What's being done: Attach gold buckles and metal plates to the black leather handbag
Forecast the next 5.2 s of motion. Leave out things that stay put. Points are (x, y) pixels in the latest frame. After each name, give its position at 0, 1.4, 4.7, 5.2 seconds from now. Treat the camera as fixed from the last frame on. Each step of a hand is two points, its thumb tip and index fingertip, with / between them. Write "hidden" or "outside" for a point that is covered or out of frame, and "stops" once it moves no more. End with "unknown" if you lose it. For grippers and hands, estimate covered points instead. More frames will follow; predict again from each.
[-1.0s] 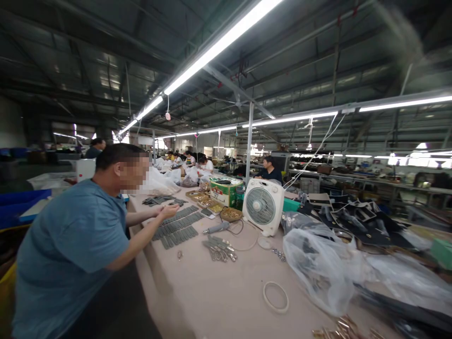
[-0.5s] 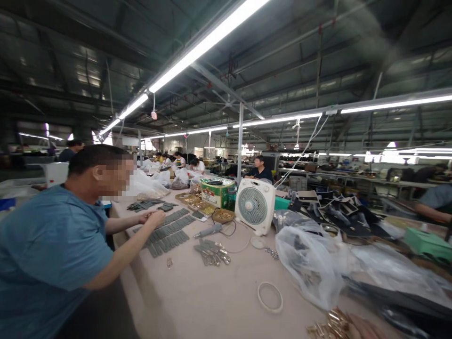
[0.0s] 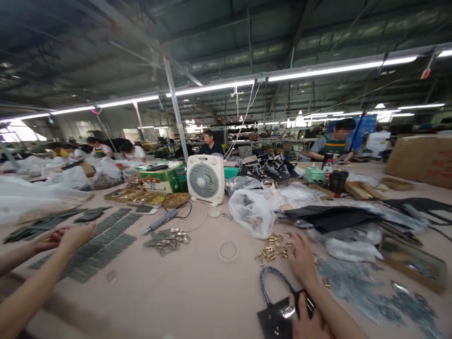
left hand: (325, 326)/(324, 297) (348, 333)/(342, 308) (342, 334)/(338, 309) (340, 332)/(337, 308)
right hand: (290, 246)/(290, 233) (281, 274)/(273, 262) outside outside

